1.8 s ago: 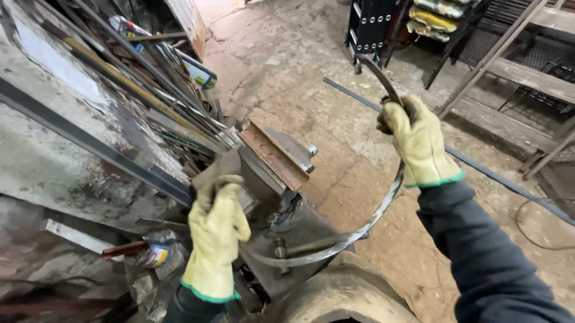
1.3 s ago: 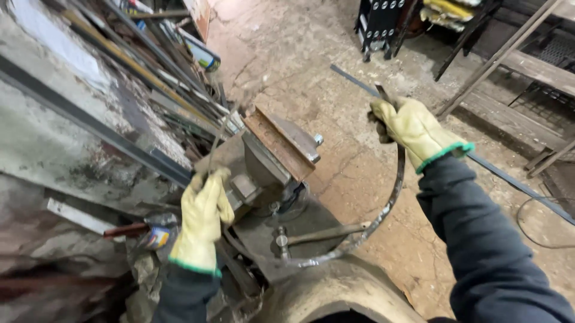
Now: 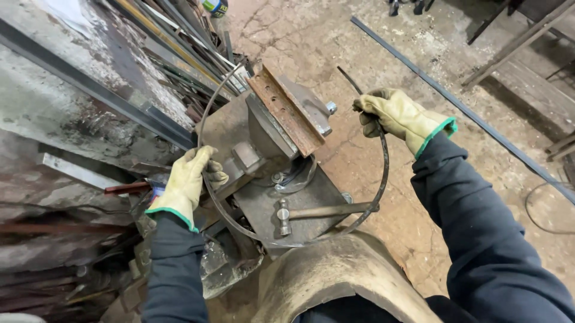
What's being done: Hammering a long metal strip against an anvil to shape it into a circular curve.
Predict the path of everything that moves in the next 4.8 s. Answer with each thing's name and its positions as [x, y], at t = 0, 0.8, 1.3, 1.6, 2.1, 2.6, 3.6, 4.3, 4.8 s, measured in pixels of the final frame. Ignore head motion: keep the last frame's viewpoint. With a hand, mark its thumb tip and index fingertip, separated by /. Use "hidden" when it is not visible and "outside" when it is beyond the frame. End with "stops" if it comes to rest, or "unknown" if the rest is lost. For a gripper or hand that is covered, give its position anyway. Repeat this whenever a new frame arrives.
curved metal strip: [283, 246] [279, 245] [275, 247] [269, 246] [269, 243] [267, 238] [110, 164] [133, 113] [130, 125]
wooden-handled ball-peen hammer: [319, 212] [319, 212] [319, 212] [319, 212] [319, 212] [319, 212] [319, 212] [345, 205] [322, 139]
left hand: [208, 149]/[214, 152] [206, 160]/[214, 162] [202, 176]/[222, 179] [204, 173]/[224, 177] [219, 175]/[234, 173] [217, 177]/[238, 175] [124, 168]/[162, 163] [104, 89]/[153, 96] [121, 136]/[172, 126]
right hand: [363, 97]/[360, 106] [361, 95]/[348, 108] [375, 119]/[363, 127] [389, 123]/[375, 131] [399, 127]/[385, 135] [394, 132]/[388, 134] [318, 200]/[331, 181] [352, 226]/[351, 212] [330, 165]/[339, 160]

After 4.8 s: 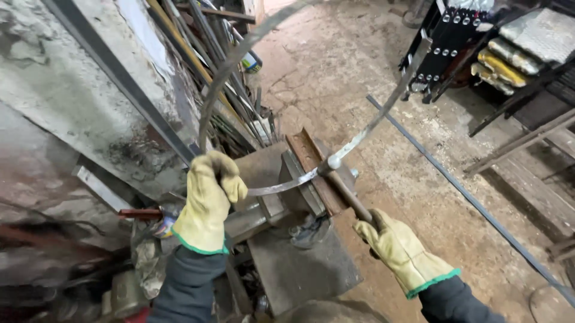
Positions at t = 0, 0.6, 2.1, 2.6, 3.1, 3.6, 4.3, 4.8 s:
curved metal strip: [205, 157] [225, 144] [222, 149] [227, 157] [236, 154] [224, 158] [217, 159] [202, 162]
wooden-handled ball-peen hammer: [349, 196] [356, 185] [359, 196] [366, 187] [369, 191] [368, 193] [377, 187] [369, 196]
left hand: [200, 165]/[234, 163] [223, 153]/[239, 158] [222, 169]/[238, 159] [218, 157]/[255, 167] [206, 158]/[248, 169] [199, 162]/[236, 165] [192, 154]/[221, 156] [179, 172]/[231, 173]
right hand: [357, 222]/[364, 218] [361, 212]/[366, 211] [363, 222]/[372, 221] [366, 217]/[370, 219] [369, 217]/[372, 218] [371, 221]/[377, 221] [376, 222]/[380, 225] [370, 221]/[373, 227]

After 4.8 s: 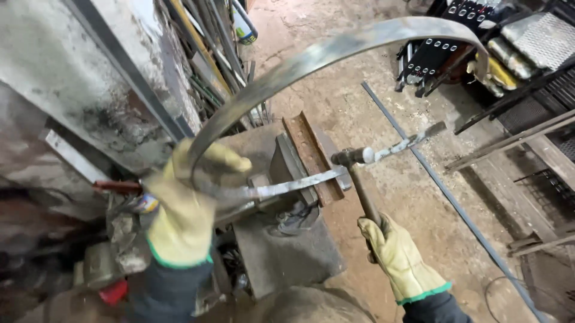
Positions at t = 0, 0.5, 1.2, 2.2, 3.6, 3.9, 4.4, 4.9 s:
curved metal strip: [196, 153] [195, 156] [215, 162] [215, 157] [217, 155] [219, 151] [208, 143] [212, 141]
wooden-handled ball-peen hammer: [364, 196] [354, 202] [352, 196] [361, 202] [364, 201] [360, 207] [373, 205] [381, 215]
left hand: [169, 164]/[226, 166] [196, 169]/[214, 176] [233, 191]/[250, 201] [230, 184]/[243, 190] [219, 172]/[238, 183] [217, 170]/[239, 183] [219, 173]/[236, 178] [204, 185]/[242, 191]
right hand: [364, 221]/[365, 227] [362, 231]/[366, 233] [358, 224]/[363, 226] [365, 223]/[370, 223] [367, 228]/[371, 231] [367, 232]/[371, 235] [374, 235]/[375, 240] [383, 240]/[383, 246]

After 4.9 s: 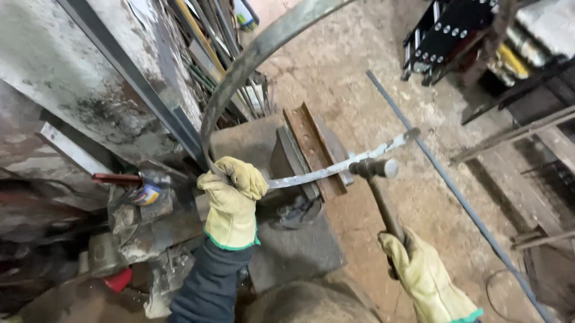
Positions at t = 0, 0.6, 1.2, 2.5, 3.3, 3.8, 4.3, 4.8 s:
curved metal strip: [207, 130] [207, 129] [218, 132] [226, 139] [234, 133] [239, 122] [248, 120] [254, 118]
wooden-handled ball-peen hammer: [384, 206] [353, 178] [374, 187] [374, 195] [364, 195] [376, 195] [357, 123] [342, 120]
left hand: [198, 176]/[239, 182] [202, 158]/[235, 167] [204, 169]/[239, 171] [218, 172]/[238, 168] [227, 150]/[241, 157] [236, 144]/[245, 149] [232, 138]/[246, 148] [230, 127]/[250, 144]
right hand: [384, 233]/[385, 238] [359, 206]/[367, 214] [368, 212]/[371, 215] [371, 221]/[374, 224] [370, 222]/[373, 223] [373, 221]/[373, 223] [362, 158]/[372, 161] [356, 140]/[366, 145]

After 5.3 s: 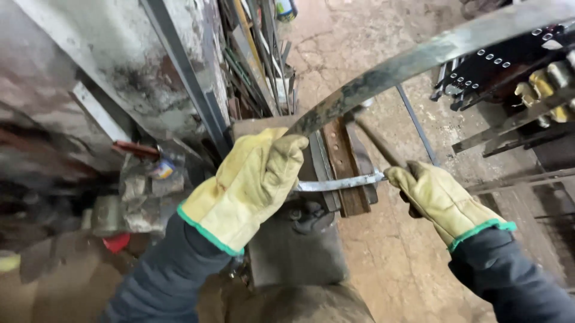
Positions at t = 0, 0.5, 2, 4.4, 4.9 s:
curved metal strip: [305, 124] [305, 117] [272, 86] hidden outside
wooden-handled ball-peen hammer: [380, 145] [412, 120] [313, 250] stops
left hand: [277, 136]/[294, 149] [277, 127]/[302, 138] [265, 165]/[270, 167] unknown
right hand: [387, 166]/[401, 182] [404, 161]/[405, 162] [372, 233]/[376, 222] unknown

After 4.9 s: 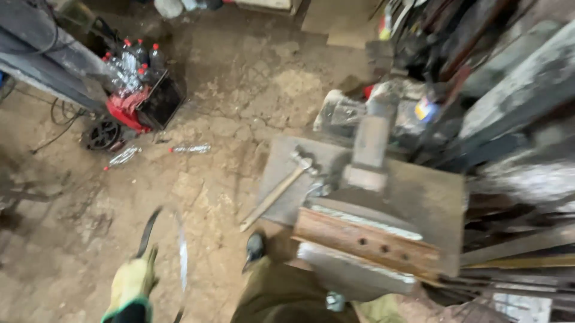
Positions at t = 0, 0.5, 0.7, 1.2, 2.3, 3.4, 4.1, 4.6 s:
curved metal strip: [157, 214] [63, 98] [32, 69] outside [143, 190] [100, 266] [116, 277] [117, 280]
wooden-handled ball-peen hammer: [280, 188] [280, 188] [278, 191] [268, 177] [273, 189] stops
left hand: [153, 254]/[147, 264] [74, 138]/[78, 150] [48, 123]/[53, 145] [67, 52]/[74, 85] [177, 150]/[194, 153] [133, 226]/[153, 233] [175, 236]/[185, 236] [171, 242]/[183, 242]

